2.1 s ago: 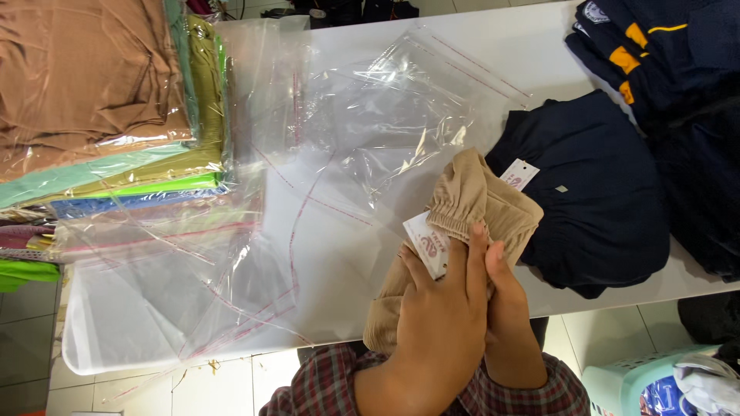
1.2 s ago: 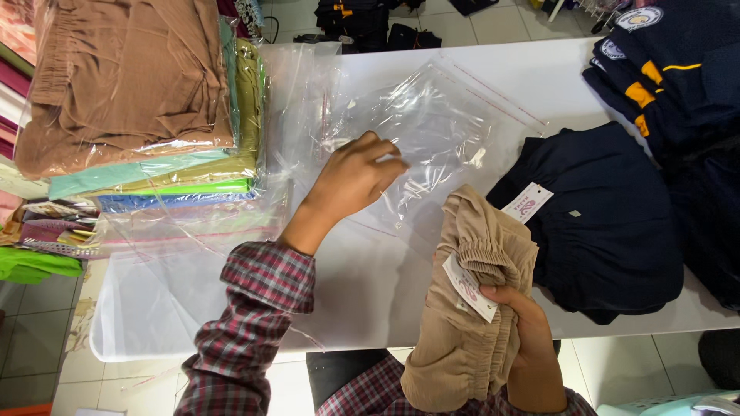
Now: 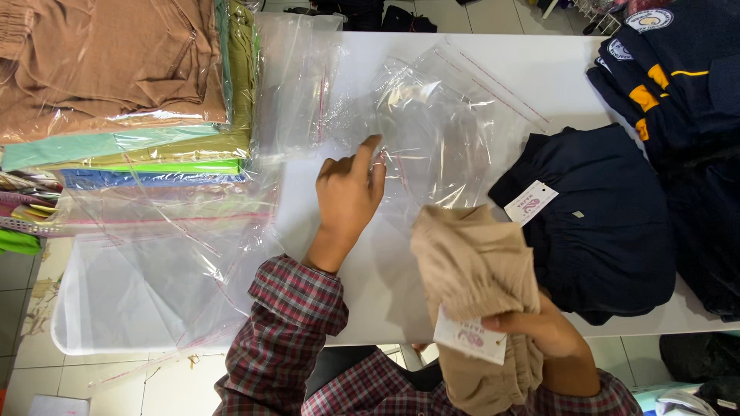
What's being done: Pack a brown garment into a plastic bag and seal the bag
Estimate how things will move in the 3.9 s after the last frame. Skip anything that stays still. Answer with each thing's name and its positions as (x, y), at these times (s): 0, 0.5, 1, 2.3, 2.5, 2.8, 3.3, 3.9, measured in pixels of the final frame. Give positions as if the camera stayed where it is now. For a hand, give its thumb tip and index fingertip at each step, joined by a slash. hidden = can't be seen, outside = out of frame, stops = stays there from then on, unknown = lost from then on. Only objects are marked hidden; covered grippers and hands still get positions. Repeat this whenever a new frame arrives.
folded tan garment with tag: (480, 300) (424, 310) (463, 264) (452, 185) (440, 182) (438, 172) (421, 161) (437, 151)
clear plastic bag: (425, 150) (436, 160) (428, 132) (418, 138) (430, 139) (444, 135) (451, 125) (453, 132)
left hand: (376, 165)/(377, 147) (394, 173)/(400, 155) (390, 173)/(403, 158) (395, 187)/(428, 176) (387, 184)/(419, 167) (401, 198)/(442, 195) (394, 173)/(402, 169) (395, 177)/(401, 177)
right hand: (488, 332)/(479, 297) (439, 335)/(422, 292) (460, 261)/(460, 232) (449, 147)/(430, 157) (444, 148)/(437, 147) (425, 162)/(439, 134) (413, 147)/(408, 142) (430, 134)/(466, 108)

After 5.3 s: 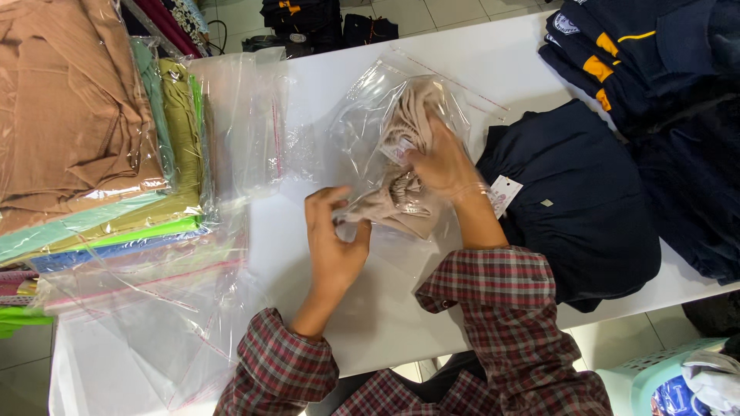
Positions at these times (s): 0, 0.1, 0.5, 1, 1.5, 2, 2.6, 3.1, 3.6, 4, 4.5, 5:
folded tan garment with tag: (405, 159) (411, 162) (384, 160) (383, 165) (361, 165) (361, 169) (365, 174) (372, 180) (374, 175) (377, 176) (378, 180) (383, 179)
clear plastic bag: (399, 153) (405, 155) (383, 161) (381, 159) (363, 163) (359, 169) (377, 176) (383, 187) (389, 183) (394, 187) stops
left hand: (367, 224)/(342, 197) (369, 223)/(378, 214) (385, 234)/(399, 240) (385, 236)/(400, 243) (389, 237)/(398, 236) (401, 272)/(420, 278) (438, 290)/(441, 294) (341, 205)/(324, 196) (349, 207)/(319, 195) (351, 207)/(321, 194) (328, 195)/(319, 194) (318, 191)/(319, 193)
right hand: (402, 160)/(410, 116) (387, 161)/(402, 121) (400, 144)/(403, 118) (392, 164)/(398, 157) (344, 198)/(325, 183) (328, 205)/(315, 189) (365, 173)/(357, 147) (405, 143)/(380, 113) (386, 182)/(413, 144) (383, 182)/(397, 151) (371, 184)/(370, 144) (385, 196)/(385, 196)

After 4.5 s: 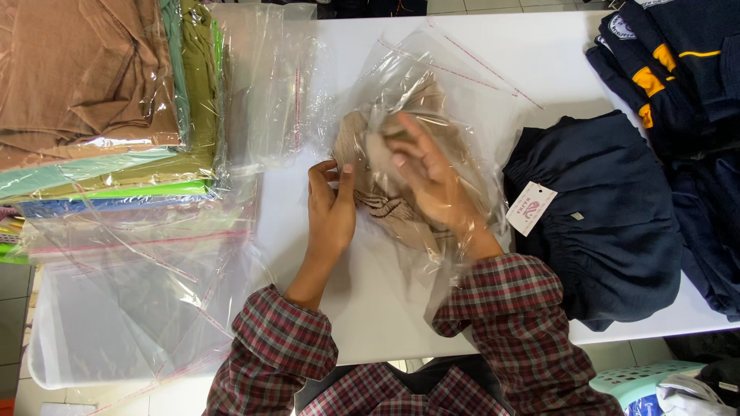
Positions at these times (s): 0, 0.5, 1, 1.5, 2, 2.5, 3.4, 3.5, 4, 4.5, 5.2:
folded tan garment with tag: (405, 164) (405, 163) (404, 163) (407, 161) (406, 154) (405, 162) (404, 161) (405, 163) (405, 166) (398, 180) (412, 168)
clear plastic bag: (416, 176) (416, 174) (416, 174) (414, 168) (416, 161) (413, 164) (407, 168) (405, 170) (406, 171) (402, 179) (415, 177)
left hand: (347, 172)/(335, 170) (337, 167)/(335, 169) (344, 167)/(335, 166) (344, 168)/(337, 168) (467, 292)/(442, 257) (451, 280)/(444, 287) (461, 292)/(431, 307) (460, 289)/(429, 310) (461, 296)/(431, 306) (440, 309)/(427, 306) (392, 215)/(408, 213)
right hand: (397, 167)/(401, 123) (405, 182)/(404, 181) (392, 164)/(394, 159) (366, 179)/(346, 128) (374, 182)/(360, 144) (387, 211)/(365, 173) (336, 186)/(332, 149) (336, 186)/(327, 159) (357, 177)/(341, 153) (468, 284)/(447, 259) (534, 246)/(534, 220)

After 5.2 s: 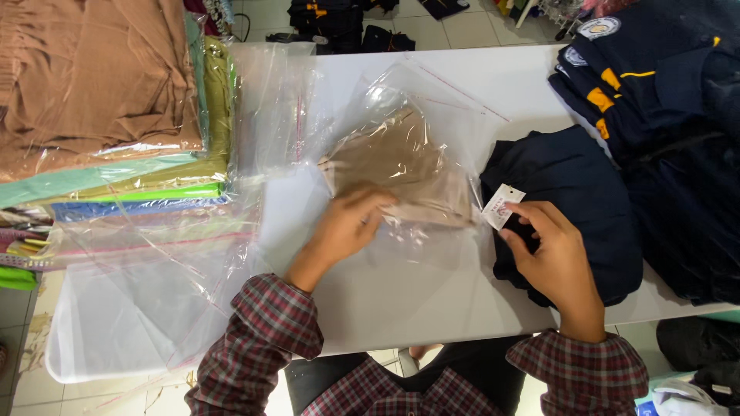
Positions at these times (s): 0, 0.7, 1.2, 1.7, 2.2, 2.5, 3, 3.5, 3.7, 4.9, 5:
folded tan garment with tag: (399, 171) (390, 169) (393, 189) (394, 207) (391, 209) (394, 202) (381, 218) (378, 210) stops
clear plastic bag: (402, 179) (405, 143) (415, 129) (398, 181) (390, 190) (401, 179) (409, 202) (404, 202) (402, 202) stops
left hand: (383, 213)/(397, 210) (334, 122)/(325, 93) (317, 100)/(327, 98) (337, 120)/(333, 111) (359, 193)/(325, 196) (352, 188)/(338, 184) (378, 159)/(376, 138) (352, 192)/(320, 177) (347, 189)/(323, 171) (339, 167)/(321, 163) (340, 168)/(320, 164)
right hand: (509, 237)/(506, 213) (507, 141)/(495, 153) (534, 119)/(511, 142) (466, 136)/(461, 142) (424, 184)/(459, 151) (444, 182)/(460, 160) (420, 276)/(414, 272) (494, 227)/(491, 230) (439, 210)/(470, 188) (434, 227)/(443, 191) (425, 230)/(439, 199)

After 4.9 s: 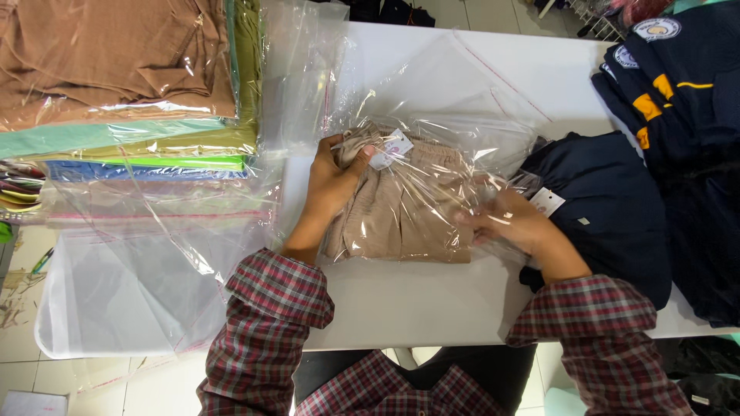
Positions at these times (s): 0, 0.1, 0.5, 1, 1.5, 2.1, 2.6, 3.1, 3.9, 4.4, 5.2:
folded tan garment with tag: (401, 199) (401, 198) (406, 196) (414, 200) (402, 200) (386, 203) (382, 199) (390, 199) (390, 188) (408, 191) (427, 193)
left hand: (369, 151)/(346, 144) (370, 152)/(344, 144) (363, 151)/(337, 140) (371, 165)/(352, 137) (543, 275)/(512, 246) (525, 233)/(501, 242) (528, 240)/(508, 261) (526, 238)/(499, 265) (513, 233)/(496, 261) (521, 250)/(508, 270) (516, 212)/(502, 209)
right hand: (462, 225)/(472, 187) (452, 227)/(466, 194) (473, 224)/(487, 196) (488, 210)/(492, 220) (513, 201)/(505, 179) (538, 176)/(479, 185) (444, 209)/(422, 188) (382, 181)/(363, 158) (386, 199)/(367, 154) (398, 200)/(380, 156) (507, 267)/(507, 245)

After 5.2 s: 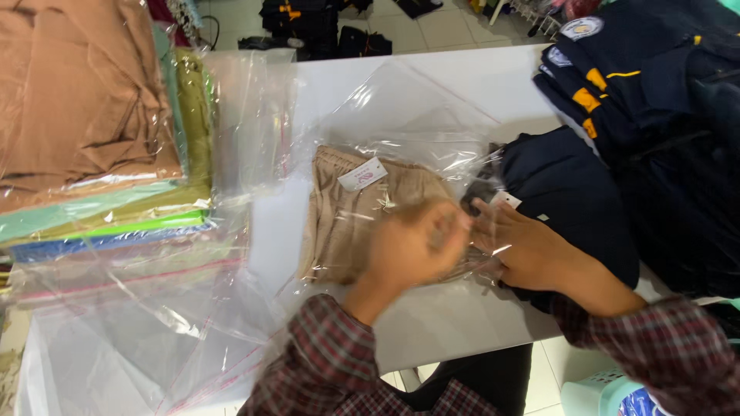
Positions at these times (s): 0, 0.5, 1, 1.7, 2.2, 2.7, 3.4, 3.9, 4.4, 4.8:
folded tan garment with tag: (379, 217) (391, 224) (396, 226) (400, 231) (400, 226) (427, 267) (392, 247) stops
clear plastic bag: (401, 210) (410, 216) (416, 214) (423, 215) (419, 199) (422, 229) (389, 228) (388, 232) stops
left hand: (464, 221)/(451, 220) (429, 191)/(413, 156) (405, 135)/(405, 138) (415, 162)/(402, 157) (374, 159)/(359, 146) (333, 232)/(335, 232) (324, 171)/(306, 167) (390, 236)/(376, 196) (368, 205)/(346, 174) (374, 149)/(360, 121)
right hand: (477, 272)/(475, 249) (438, 294)/(434, 301) (452, 266)/(459, 262) (444, 256)/(485, 246) (461, 225)/(462, 211) (490, 229)/(466, 194) (436, 196)/(439, 174) (395, 237)/(392, 200) (428, 167)/(442, 149) (439, 151)/(434, 154)

